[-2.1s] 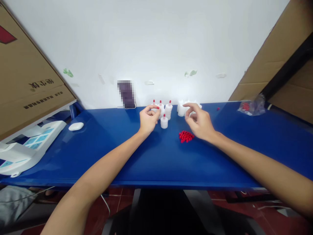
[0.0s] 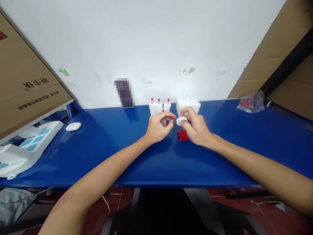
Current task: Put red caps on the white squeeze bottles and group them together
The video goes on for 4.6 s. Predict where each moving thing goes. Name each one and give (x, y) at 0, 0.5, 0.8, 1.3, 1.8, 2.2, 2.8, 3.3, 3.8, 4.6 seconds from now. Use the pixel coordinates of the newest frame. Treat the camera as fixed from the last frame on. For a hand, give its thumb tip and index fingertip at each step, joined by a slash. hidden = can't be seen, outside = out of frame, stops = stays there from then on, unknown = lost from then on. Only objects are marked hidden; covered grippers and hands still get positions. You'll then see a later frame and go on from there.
white squeeze bottle with red cap: (162, 120) (162, 120) (162, 120) (162, 120) (162, 120) (162, 120) (162, 120) (162, 120) (162, 121) (154, 113)
white squeeze bottle: (181, 121) (179, 122) (178, 123) (177, 125) (178, 124) (177, 123) (217, 100) (202, 101) hidden hidden
small red cap: (175, 119) (173, 115) (172, 117) (175, 120) (175, 117) (175, 114) (162, 105) (164, 104) (162, 105) hidden
white squeeze bottle: (196, 108) (196, 108) (196, 108) (196, 108) (196, 108) (196, 108) (196, 108) (196, 108) (194, 110) (191, 117)
left hand: (174, 121)/(176, 118) (174, 118)/(174, 116) (173, 117)/(173, 117) (176, 120)/(176, 119) (176, 130)/(181, 120) (177, 125)/(181, 120) (165, 114)/(169, 108) (165, 113)/(169, 108) (165, 114)/(167, 110) (158, 115)/(158, 104)
right hand: (182, 122)/(181, 119) (178, 121)/(181, 124) (176, 123)/(178, 124) (173, 126)/(172, 121) (176, 125)/(175, 122) (179, 123)/(172, 114) (214, 104)/(216, 96) (200, 105)/(200, 100) (197, 105)/(198, 104) (194, 111)/(193, 110)

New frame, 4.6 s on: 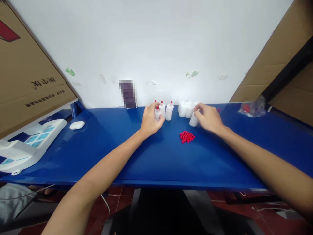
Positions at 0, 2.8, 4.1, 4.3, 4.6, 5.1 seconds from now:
white squeeze bottle: (194, 119) (189, 120) stops
left hand: (160, 116)/(161, 105) (178, 133)/(187, 133) (176, 126)/(171, 133) (176, 126)/(168, 132) (179, 135)/(184, 130) (179, 136)/(184, 134)

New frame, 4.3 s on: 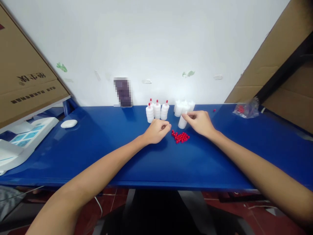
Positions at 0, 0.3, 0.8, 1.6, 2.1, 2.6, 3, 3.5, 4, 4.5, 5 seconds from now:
left hand: (171, 126)/(163, 132) (174, 135)/(178, 131) (173, 136)/(178, 134) (173, 137)/(176, 136) (172, 137)/(175, 137) (171, 138)/(175, 137) (172, 138)/(174, 137) (174, 139)/(172, 138) (170, 141)/(170, 135) (169, 139)/(170, 137) (167, 129)/(163, 132)

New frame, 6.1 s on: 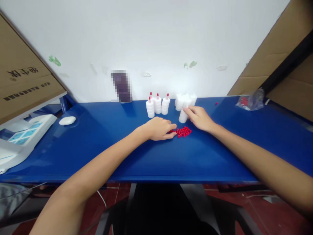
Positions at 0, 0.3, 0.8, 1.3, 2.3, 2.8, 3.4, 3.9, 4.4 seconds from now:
white squeeze bottle: (183, 116) (184, 116) (183, 116) (182, 116) (180, 120) (181, 122) (185, 115) (183, 117) hidden
small red cap: hidden hidden hidden hidden (173, 122) (175, 122) (177, 116) (179, 112) hidden
left hand: (175, 135)/(170, 131) (175, 134)/(170, 133) (176, 134)/(169, 135) (175, 130)/(165, 134) (175, 123)/(167, 129) (176, 125)/(169, 129) (177, 125)/(168, 131) (178, 127)/(172, 131) (172, 121)/(166, 125)
right hand: (183, 108)/(191, 117) (182, 108)/(190, 117) (182, 108)/(190, 117) (177, 117)/(178, 116) (176, 122)/(174, 121) (174, 127)/(176, 125) (181, 112)/(186, 120) (181, 120)/(177, 117) (180, 115)/(179, 117)

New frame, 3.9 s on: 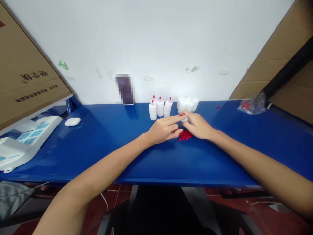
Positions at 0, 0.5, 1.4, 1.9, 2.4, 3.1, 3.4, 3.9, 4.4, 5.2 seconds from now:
white squeeze bottle: (185, 120) hidden hidden (168, 120) stops
small red cap: (181, 115) hidden hidden (169, 116) stops
left hand: (180, 130)/(174, 134) (175, 123)/(168, 128) (175, 124)/(169, 129) (184, 135)/(174, 134) (184, 135)/(173, 134) (190, 143)/(180, 138) (183, 133)/(175, 133) (174, 123)/(169, 125) (178, 125)/(170, 128) (185, 137)/(176, 132)
right hand: (184, 123)/(179, 119) (182, 117)/(181, 120) (181, 119)/(185, 124) (174, 133)/(182, 132) (175, 132)/(176, 129) (190, 113)/(181, 110) (184, 116)/(176, 111) (180, 121)/(183, 119) (180, 123)/(184, 125) (175, 135)/(166, 121)

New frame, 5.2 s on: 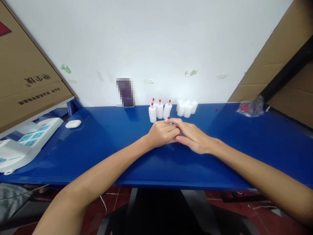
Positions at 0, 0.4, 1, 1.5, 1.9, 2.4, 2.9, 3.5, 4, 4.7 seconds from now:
white squeeze bottle: hidden hidden (189, 119) (189, 115) (178, 112) (170, 117) (168, 117) hidden hidden hidden
left hand: (184, 139)/(176, 134) (186, 137)/(175, 134) (178, 138)/(167, 136) (180, 137)/(175, 135) (178, 137)/(176, 137) (169, 118)/(171, 116) (165, 115)/(167, 114) (175, 124)/(178, 122) (176, 127)/(181, 124) (173, 126)/(169, 125)
right hand: (174, 138)/(166, 123) (181, 133)/(171, 125) (188, 121)/(182, 115) (183, 118)/(185, 116) (173, 117)/(171, 110) (168, 120)/(171, 112) (168, 123)/(170, 119) (173, 124)/(174, 116) (176, 126)/(171, 116) (185, 120)/(182, 123)

